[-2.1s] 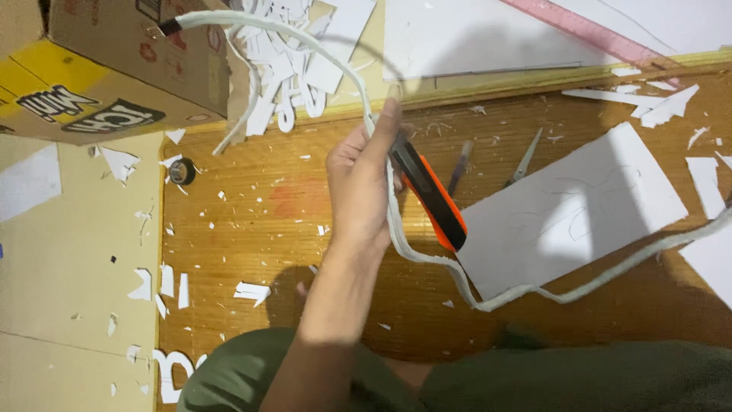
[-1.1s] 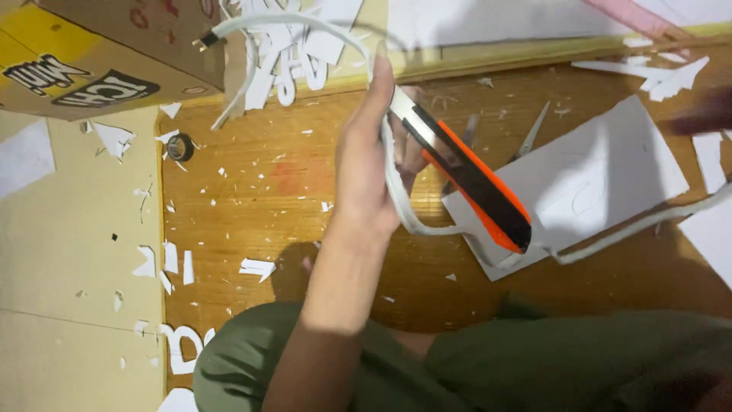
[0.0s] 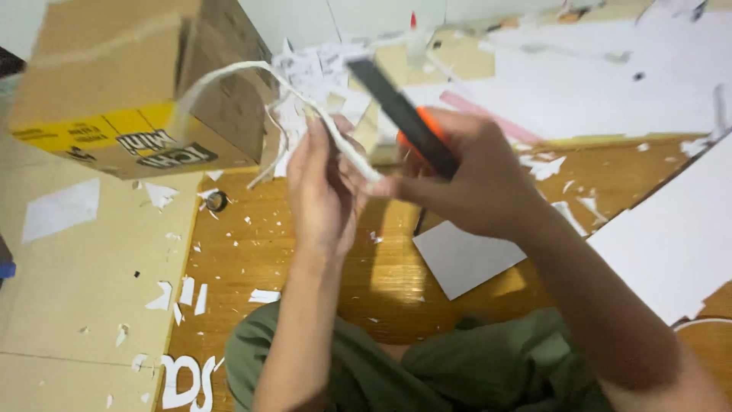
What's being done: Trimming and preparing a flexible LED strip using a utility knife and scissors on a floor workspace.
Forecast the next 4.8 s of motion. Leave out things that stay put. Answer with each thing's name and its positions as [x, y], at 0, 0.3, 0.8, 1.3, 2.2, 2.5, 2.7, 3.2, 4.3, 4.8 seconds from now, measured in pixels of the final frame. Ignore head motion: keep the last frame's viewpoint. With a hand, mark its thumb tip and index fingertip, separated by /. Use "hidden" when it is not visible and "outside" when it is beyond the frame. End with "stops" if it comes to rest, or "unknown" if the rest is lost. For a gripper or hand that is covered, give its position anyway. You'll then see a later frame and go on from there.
white flexible LED strip: [372, 175] [385, 200] [383, 232] [288, 376] [346, 252] [325, 218] [345, 168] [338, 216] [325, 239] [350, 234]
orange and black utility knife: [417, 132] [435, 152] [476, 232] [413, 367] [451, 312] [439, 260] [497, 198] [396, 233] [400, 252] [396, 225]
left hand: [305, 125]/[345, 126] [272, 152]/[326, 165] [173, 212]/[227, 179] [11, 343]/[145, 333] [175, 165]/[239, 162] [169, 166]/[216, 154] [197, 163]/[246, 148] [268, 169]/[317, 159] [295, 174]/[333, 173] [342, 179]/[391, 168]
right hand: [382, 196]/[404, 174] [388, 225]/[416, 161] [419, 240]/[450, 227] [378, 405]/[395, 380] [439, 333]/[427, 278] [449, 269]/[432, 244] [473, 188]/[485, 186] [380, 240]/[397, 233] [402, 249]/[395, 270] [401, 231]/[405, 246]

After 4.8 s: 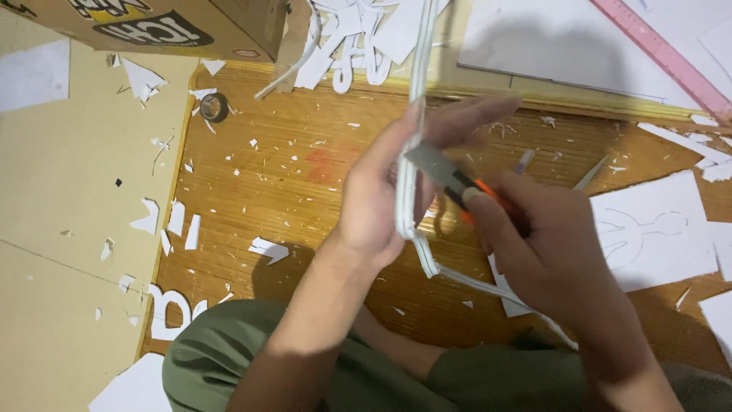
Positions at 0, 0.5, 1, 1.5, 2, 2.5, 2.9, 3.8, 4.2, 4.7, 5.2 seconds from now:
white flexible LED strip: [405, 206] [384, 209] [393, 210] [392, 211] [388, 209] [389, 207] [388, 206] [380, 209] [382, 211] [395, 166] [381, 208]
orange and black utility knife: [469, 195] [454, 214] [460, 207] [454, 214] [431, 221] [440, 211] [435, 215] [433, 221] [433, 225] [456, 198] [469, 213]
left hand: [411, 112]/[498, 106] [401, 105]/[456, 159] [404, 106]/[473, 154] [400, 104]/[407, 167] [388, 105]/[443, 158] [390, 104]/[465, 154] [389, 106]/[454, 163] [385, 108]/[462, 159] [384, 110]/[443, 159] [334, 92]/[401, 139] [358, 97]/[405, 139]
right hand: [477, 206]/[476, 228] [454, 225]/[446, 231] [458, 220]/[450, 209] [450, 222]/[439, 213] [444, 223]/[431, 226] [446, 223]/[450, 249] [445, 224]/[439, 231] [442, 232]/[426, 217] [442, 234]/[434, 226] [453, 215]/[446, 216] [465, 226]/[462, 237]

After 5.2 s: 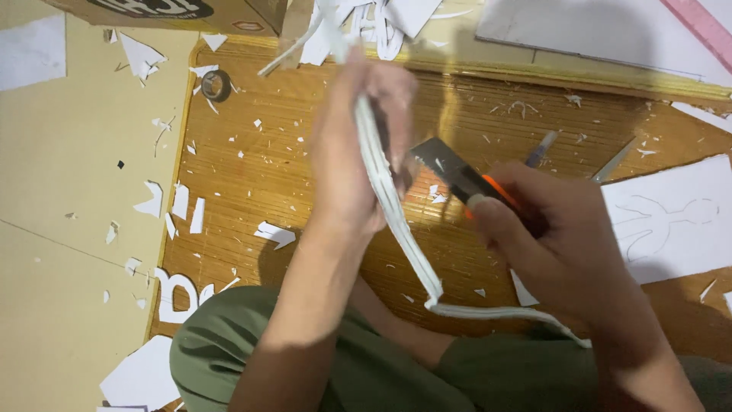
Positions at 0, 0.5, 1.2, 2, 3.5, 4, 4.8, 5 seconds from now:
white flexible LED strip: [383, 189] [408, 197] [414, 198] [409, 197] [403, 190] [395, 192] [406, 191] [404, 190]
orange and black utility knife: [480, 192] [496, 198] [504, 197] [504, 226] [444, 197] [436, 206] [443, 196] [444, 195]
left hand: [356, 61]/[410, 109] [442, 95]/[492, 121] [447, 102]/[494, 128] [425, 94]/[471, 104] [417, 95]/[458, 149] [414, 99]/[427, 178] [420, 104]/[439, 190] [421, 108]/[435, 195]
right hand: [475, 207]/[472, 219] [499, 215]/[488, 213] [506, 220]/[501, 223] [513, 246]/[513, 243] [447, 214]/[444, 247] [436, 222]/[438, 255] [444, 215]/[447, 247] [445, 219]/[447, 248]

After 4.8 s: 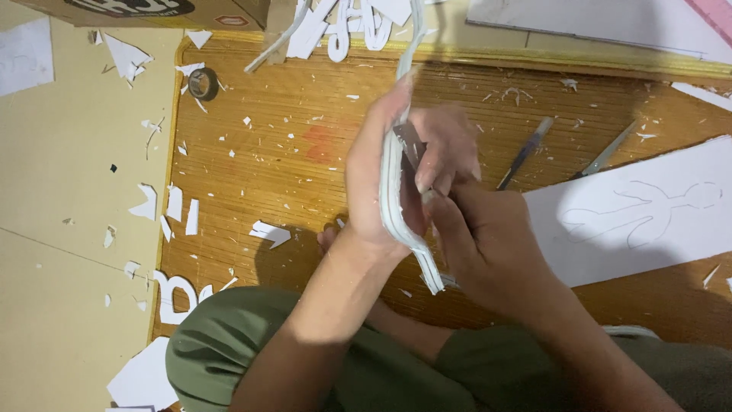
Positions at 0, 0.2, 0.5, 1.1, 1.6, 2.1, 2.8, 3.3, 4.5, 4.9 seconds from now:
white flexible LED strip: [390, 183] [388, 183] [391, 185] [392, 190] [381, 193] [375, 193] [371, 181] [368, 160] [423, 354] outside
orange and black utility knife: [435, 185] [436, 184] [438, 186] [437, 193] [425, 200] [422, 207] [415, 220] [420, 222] [630, 360] outside
left hand: [400, 89]/[424, 181] [402, 93]/[420, 186] [409, 89]/[427, 176] [416, 87]/[451, 170] [408, 95]/[428, 168] [403, 93]/[436, 168] [386, 87]/[419, 148] [324, 47]/[365, 129] [307, 341]/[362, 310] outside/[300, 382]
right hand: [436, 205]/[441, 238] [437, 209]/[441, 239] [442, 205]/[448, 245] [436, 216]/[447, 239] [426, 222]/[435, 232] [419, 224]/[429, 234] [414, 236]/[432, 251] [408, 260]/[437, 250] [665, 335]/outside outside

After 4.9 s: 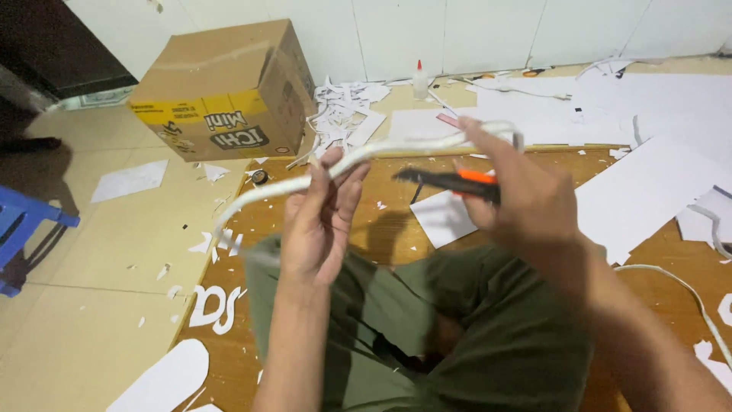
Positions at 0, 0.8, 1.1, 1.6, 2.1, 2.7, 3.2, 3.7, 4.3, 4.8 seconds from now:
white flexible LED strip: [383, 148] [336, 146] [319, 159] [321, 187] [299, 171] [303, 174] [317, 176] [314, 185] [292, 188] [287, 183]
orange and black utility knife: [463, 183] [404, 255] [375, 293] [418, 205] [419, 176] [370, 157] [383, 162] [386, 148] [379, 134] [374, 175]
left hand: [315, 173]/[337, 155] [306, 160]/[340, 151] [273, 118]/[308, 116] [319, 127]/[332, 162] [255, 118]/[293, 177] [270, 121]/[289, 137] [275, 124]/[316, 78] [258, 126]/[300, 131] [239, 122]/[278, 141] [240, 121]/[276, 152]
right hand: [467, 172]/[475, 124] [396, 229]/[451, 167] [369, 320]/[359, 239] [426, 224]/[434, 217] [418, 195]/[427, 168] [370, 175]/[390, 169] [381, 183]/[383, 173] [395, 165]/[408, 175] [376, 151]/[401, 147] [380, 194]/[378, 169]

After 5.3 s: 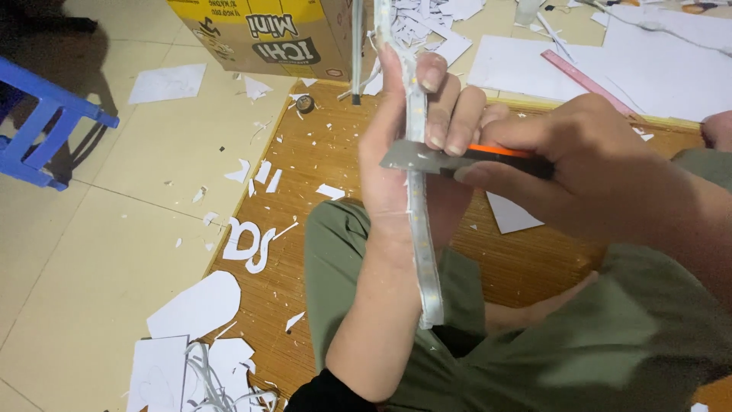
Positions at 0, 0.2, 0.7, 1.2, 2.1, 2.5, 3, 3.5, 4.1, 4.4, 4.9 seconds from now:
white flexible LED strip: [415, 128] [415, 128] [423, 133] [414, 137] [434, 136] [439, 136] [437, 138] [437, 137] [428, 146] [425, 145] [419, 147]
orange and black utility knife: [478, 161] [475, 164] [474, 180] [459, 189] [465, 173] [471, 177] [471, 177] [462, 179] [448, 188] [454, 186] [499, 164]
left hand: [378, 52]/[422, 88] [378, 53]/[422, 87] [394, 52]/[432, 88] [386, 50]/[426, 88] [418, 55]/[443, 85] [423, 64]/[450, 86] [420, 56]/[443, 78] [436, 43]/[456, 80] [434, 39]/[456, 86] [416, 33]/[447, 75] [402, 38]/[439, 77]
right hand: [477, 180]/[483, 172] [476, 189]/[474, 169] [481, 205]/[478, 189] [468, 208]/[474, 205] [479, 185]/[489, 212] [482, 190]/[484, 200] [480, 191]/[480, 206] [478, 190]/[482, 210] [471, 198]/[485, 236] [460, 204]/[453, 188] [482, 190]/[490, 186]

